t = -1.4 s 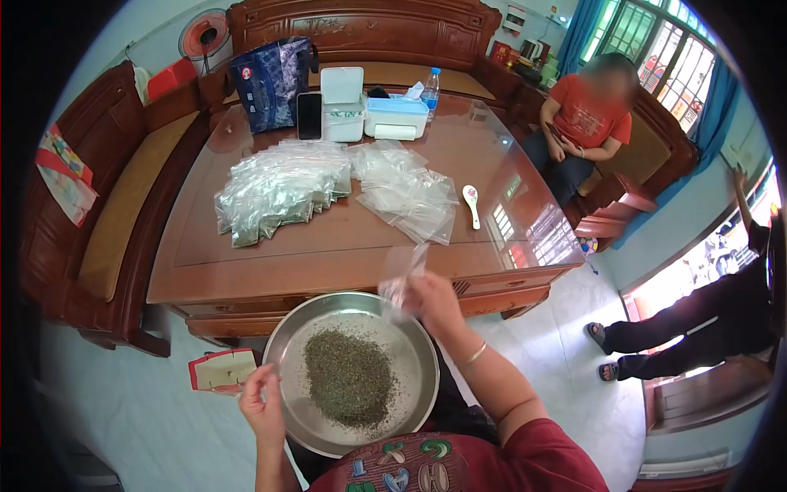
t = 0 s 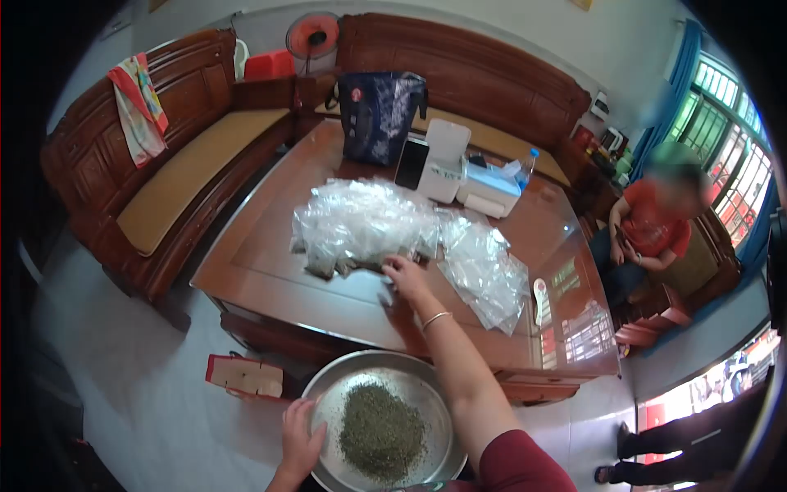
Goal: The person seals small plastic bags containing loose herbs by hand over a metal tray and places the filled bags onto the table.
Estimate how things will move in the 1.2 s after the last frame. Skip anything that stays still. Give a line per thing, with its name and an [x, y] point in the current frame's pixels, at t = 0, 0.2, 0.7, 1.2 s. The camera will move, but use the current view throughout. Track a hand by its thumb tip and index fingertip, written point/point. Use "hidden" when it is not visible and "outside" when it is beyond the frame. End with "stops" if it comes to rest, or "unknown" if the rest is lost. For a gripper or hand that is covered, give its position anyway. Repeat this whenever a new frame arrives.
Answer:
small clear plastic bag of herbs: [373, 256] [371, 259] [421, 288] [419, 293]
left hand: [322, 426]/[312, 402] [320, 433]/[311, 411] [323, 436]/[318, 415] [325, 435]/[322, 417]
right hand: [386, 269]/[386, 262] [387, 270]/[385, 266] [431, 299]/[436, 299] [429, 302]/[438, 307]

